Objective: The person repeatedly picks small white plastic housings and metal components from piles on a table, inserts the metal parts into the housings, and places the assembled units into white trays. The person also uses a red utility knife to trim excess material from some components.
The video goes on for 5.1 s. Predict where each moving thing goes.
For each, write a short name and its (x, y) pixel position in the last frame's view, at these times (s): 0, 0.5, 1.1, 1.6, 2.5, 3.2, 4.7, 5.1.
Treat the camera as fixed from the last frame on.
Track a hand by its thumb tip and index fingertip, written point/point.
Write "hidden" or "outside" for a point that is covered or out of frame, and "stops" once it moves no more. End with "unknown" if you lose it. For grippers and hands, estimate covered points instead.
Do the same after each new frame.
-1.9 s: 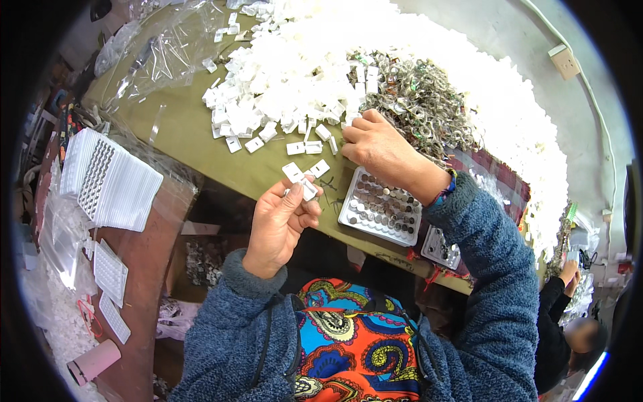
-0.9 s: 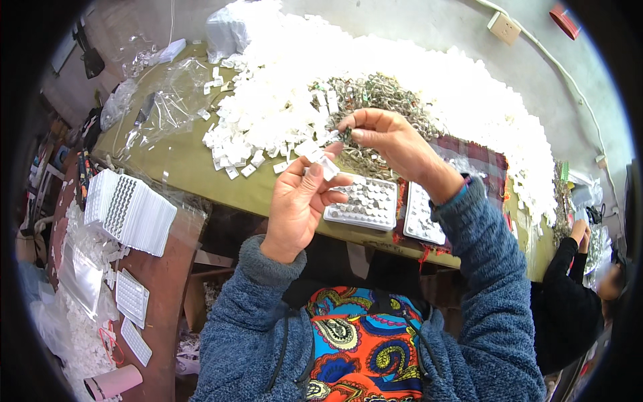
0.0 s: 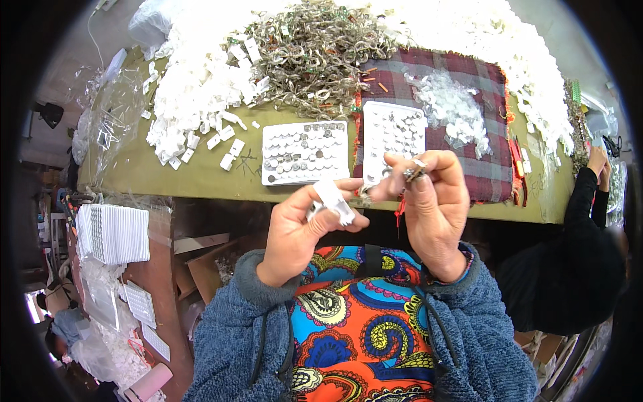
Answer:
white hinged plastic housing: (333, 202) (329, 197) (321, 195) (301, 246) hidden hidden hidden hidden
white hinged plastic housing: (232, 154) (232, 154) (232, 154) (232, 154) (235, 158) (309, 203) (295, 217) (297, 219)
coiled LED wire with green circuit board: (410, 174) (343, 206) (334, 207) (315, 257) (310, 248) (324, 208) (324, 223) (322, 222)
left hand: (337, 213)/(348, 192) (331, 209)/(342, 194) (321, 204)/(332, 190) (301, 253)/(305, 247) (235, 166)/(229, 154) (314, 214)/(317, 200) (311, 223)/(302, 214) (315, 223)/(303, 216)
right hand: (411, 181)/(409, 169) (351, 210)/(351, 208) (346, 214)/(340, 205) (330, 267)/(324, 259) (320, 250)/(316, 245) (330, 209)/(329, 210) (334, 227)/(337, 221) (332, 220)/(332, 216)

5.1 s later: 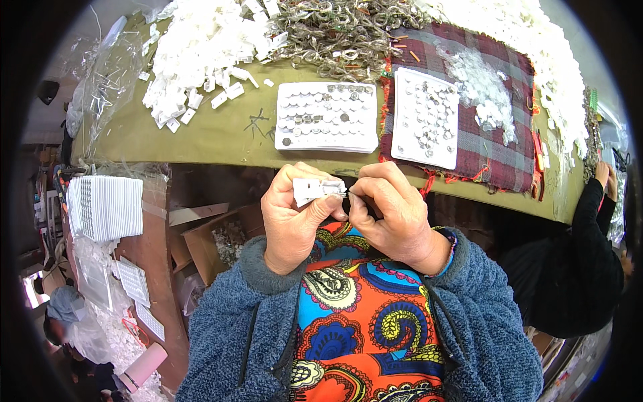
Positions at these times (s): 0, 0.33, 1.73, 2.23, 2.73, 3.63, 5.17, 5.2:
white hinged plastic housing: (318, 190) (320, 200) (380, 171) (375, 171) (413, 178) (396, 180) stops
coiled LED wire with green circuit board: (344, 195) (345, 204) (398, 195) (391, 196) (421, 200) (400, 201) (419, 206) (418, 207)
small silver button battery: hidden hidden hidden hidden (452, 135) (395, 183) (398, 187) (399, 187)
small silver button battery: hidden hidden hidden hidden hidden hidden (435, 156) (424, 165)
left hand: (336, 196)/(322, 187) (338, 204)/(326, 193) (373, 178)/(385, 164) (365, 177)/(378, 166) (402, 181)/(409, 174) (387, 187)/(398, 176) stops
right hand: (354, 194)/(356, 189) (353, 202)/(353, 202) (420, 156)/(423, 146) (450, 152)/(446, 138) (455, 145)/(455, 135) (409, 196)/(407, 181) (440, 161)/(443, 145) (433, 168)/(436, 152)

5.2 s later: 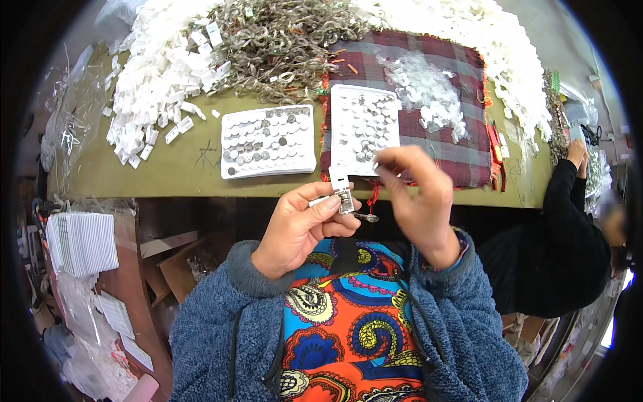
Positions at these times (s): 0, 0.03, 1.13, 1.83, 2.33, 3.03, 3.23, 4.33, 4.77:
white hinged plastic housing: (342, 195) (341, 195) (324, 200) (319, 216) (338, 221) (350, 226) (349, 226) (322, 213) (327, 212)
coiled LED wire with green circuit board: (368, 217) (366, 218) (349, 233) (356, 234) (361, 235) (367, 238) (366, 240) hidden hidden
small silver button battery: (377, 166) (365, 177) hidden hidden hidden hidden hidden hidden hidden
left hand: (331, 199)/(347, 186) (331, 199)/(347, 186) (322, 212)/(331, 203) (306, 204)/(338, 207) (327, 205)/(338, 206) (342, 209)/(352, 216) (344, 208)/(350, 218) (306, 211)/(326, 196) (312, 208)/(331, 194)
right hand: (383, 170)/(382, 155) (376, 178)/(375, 162) (338, 194)/(335, 184) (327, 235)/(327, 214) (423, 194)/(433, 185) (461, 152)/(460, 146) (456, 156)/(458, 150) (338, 209)/(338, 202) (343, 205)/(344, 200)

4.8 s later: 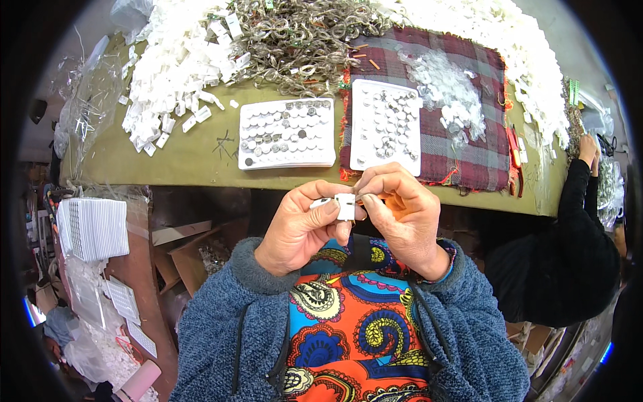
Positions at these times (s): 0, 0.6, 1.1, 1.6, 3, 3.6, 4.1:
white hinged plastic housing: (345, 207) (334, 209) (223, 206) hidden hidden hidden hidden
white hinged plastic housing: (196, 119) (196, 119) (196, 119) (200, 168) (227, 161) (226, 155) (248, 185)
left hand: (329, 203)/(349, 189) (329, 206)/(340, 194) (214, 195)/(225, 188) (202, 181)/(205, 166) (222, 170)/(230, 156) (217, 165)/(228, 150) (241, 195)/(245, 174)
right hand: (361, 202)/(362, 196) (347, 207)/(347, 203) (236, 120)/(233, 114) (225, 163)/(220, 160) (273, 32)/(271, 28) outside (279, 209)/(254, 192)

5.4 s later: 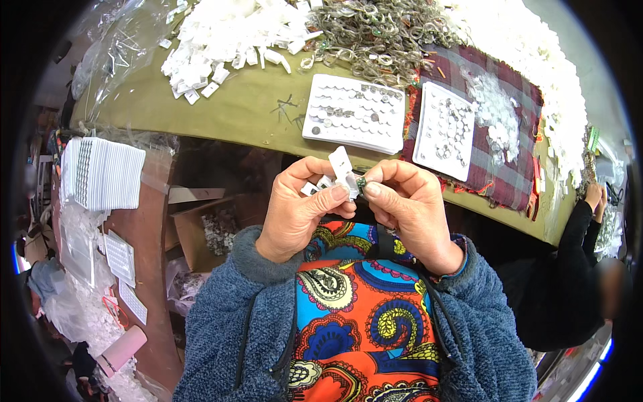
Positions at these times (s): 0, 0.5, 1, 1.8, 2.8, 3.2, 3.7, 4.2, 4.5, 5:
white hinged plastic housing: (342, 176) (354, 169) (341, 173) (331, 185) (362, 182) (397, 184) (395, 180) (394, 178) (390, 171) (385, 178)
coiled LED wire with green circuit board: (362, 185) (366, 179) (355, 185) (353, 187) (391, 206) (403, 213) (400, 207) stops
left hand: (336, 186)/(338, 169) (346, 175)/(353, 166) (343, 182)/(344, 170) (349, 190)/(342, 179) (359, 196)/(365, 186) (391, 192)/(398, 185) (390, 187)/(395, 179) (386, 184)/(394, 179) (379, 176)/(389, 169) (376, 183)/(384, 171)
right hand: (367, 187)/(362, 183) (370, 185)/(369, 178) (355, 196)/(364, 191) (365, 193)/(370, 188) (370, 196)/(380, 193) (446, 168)/(450, 157) (436, 151)/(442, 145) (437, 141)/(430, 125) (435, 142)/(433, 134) (408, 192)/(399, 171)

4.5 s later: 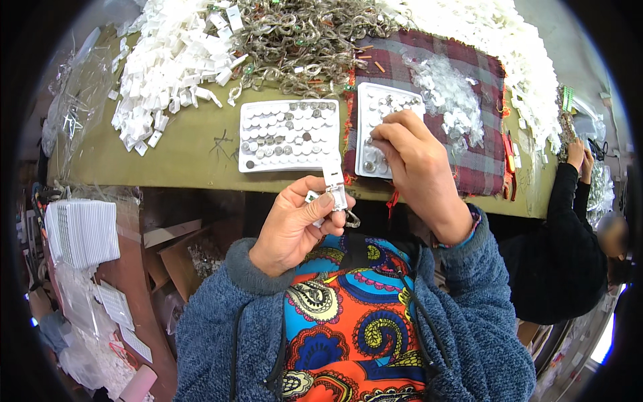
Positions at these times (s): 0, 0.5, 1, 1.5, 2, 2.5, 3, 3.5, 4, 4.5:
white hinged plastic housing: (335, 188) (329, 197) (333, 193) (335, 187) (327, 194) (330, 192) (327, 190) (328, 185) (315, 188) (319, 208)
coiled LED wire with green circuit board: (351, 218) (349, 224) (349, 215) (350, 225) (349, 220) (349, 220) (346, 218) (343, 215) (340, 225) (337, 237)
left hand: (323, 196)/(334, 186) (320, 205)/(327, 190) (331, 207)/(335, 186) (327, 202)/(338, 189) (327, 200)/(336, 193) (329, 200)/(337, 191) (325, 193)/(335, 185) (320, 196)/(331, 184) (309, 196)/(321, 192) (322, 220)/(327, 217)
right hand: (380, 146)/(374, 139) (354, 209)/(336, 192) (348, 199)/(348, 173) (349, 222)/(342, 200) (412, 144)/(415, 123) (397, 139)/(398, 121) (398, 133)/(399, 115) (342, 201)/(330, 181) (326, 228)/(304, 193) (327, 207)/(330, 197)

